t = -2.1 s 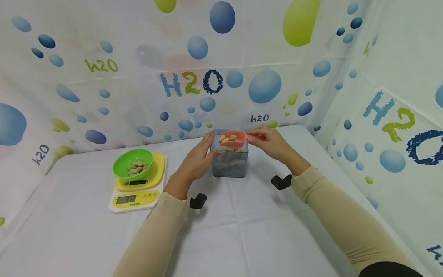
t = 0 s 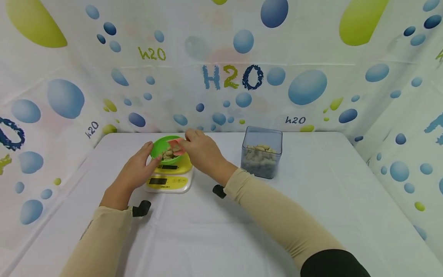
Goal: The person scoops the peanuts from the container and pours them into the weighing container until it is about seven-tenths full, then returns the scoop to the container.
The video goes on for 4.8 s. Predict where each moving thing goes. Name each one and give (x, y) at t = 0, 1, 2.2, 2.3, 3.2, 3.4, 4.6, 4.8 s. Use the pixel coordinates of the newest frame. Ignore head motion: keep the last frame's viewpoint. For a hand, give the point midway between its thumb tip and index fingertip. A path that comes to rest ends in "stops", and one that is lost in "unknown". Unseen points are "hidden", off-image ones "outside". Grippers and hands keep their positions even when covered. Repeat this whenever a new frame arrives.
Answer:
pink plastic scoop: (177, 146) (216, 129) (267, 142) (268, 144) (261, 142) stops
left hand: (152, 149) (164, 140) (245, 136) (245, 137) unknown
right hand: (178, 144) (221, 128) (269, 141) (267, 141) (262, 140) (263, 142) (261, 141) (259, 143)

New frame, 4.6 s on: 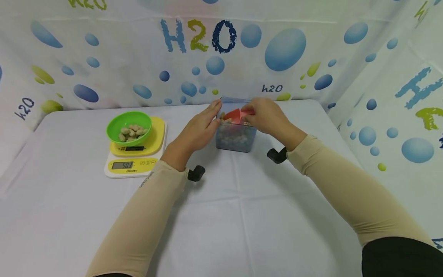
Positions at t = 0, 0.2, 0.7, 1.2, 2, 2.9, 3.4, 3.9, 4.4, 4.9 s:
pink plastic scoop: (235, 117) (234, 118) (236, 117) (233, 116) (247, 111) (168, 107) (147, 114) (142, 115) (140, 115) (188, 95)
right hand: (236, 117) (234, 119) (239, 115) (237, 114) (254, 108) (177, 103) (152, 113) (145, 114) (143, 112) (194, 96)

